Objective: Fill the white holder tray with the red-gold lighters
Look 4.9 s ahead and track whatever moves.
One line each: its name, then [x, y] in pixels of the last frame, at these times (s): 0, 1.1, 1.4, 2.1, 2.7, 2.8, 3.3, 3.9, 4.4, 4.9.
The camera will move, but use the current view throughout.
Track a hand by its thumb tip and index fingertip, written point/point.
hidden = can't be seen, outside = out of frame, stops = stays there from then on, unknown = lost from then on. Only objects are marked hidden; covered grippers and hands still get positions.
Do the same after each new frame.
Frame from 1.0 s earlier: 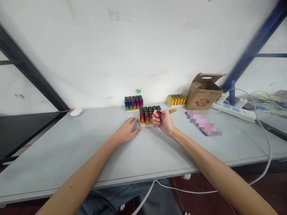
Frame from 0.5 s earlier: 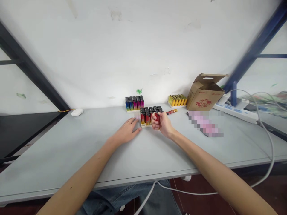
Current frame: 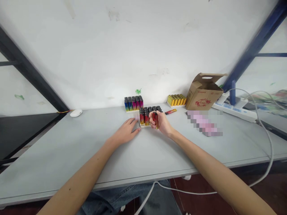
red-gold lighter: [171, 112] [171, 112] [171, 112] [170, 113] [171, 108] [172, 110] [171, 112] [168, 111] [162, 117] [161, 118]
right hand: [155, 112]/[152, 117] [153, 119]/[153, 113] [153, 118]/[153, 109] [167, 115]/[167, 111] [170, 102]/[168, 106] [172, 100]/[168, 106] [171, 104]/[170, 111] [167, 106]/[168, 111] [160, 111]/[154, 115] [160, 109]/[152, 117]

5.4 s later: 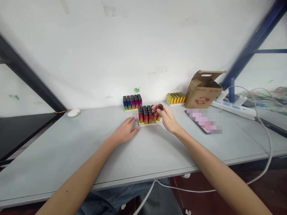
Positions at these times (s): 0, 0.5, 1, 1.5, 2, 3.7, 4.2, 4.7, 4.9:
red-gold lighter: [150, 118] [150, 118] [150, 118] [150, 118] [150, 118] hidden [157, 109] [157, 106] [157, 106]
red-gold lighter: [159, 110] [157, 114] [156, 117] [156, 118] [155, 117] hidden [160, 109] [161, 106] [160, 106]
white holder tray of red-gold lighters: [149, 117] [149, 117] [149, 117] [149, 117] [149, 117] hidden [156, 107] stops
right hand: [158, 109]/[153, 110] [155, 115]/[153, 115] [155, 118]/[154, 114] [157, 119]/[154, 115] [157, 117]/[155, 112] unknown

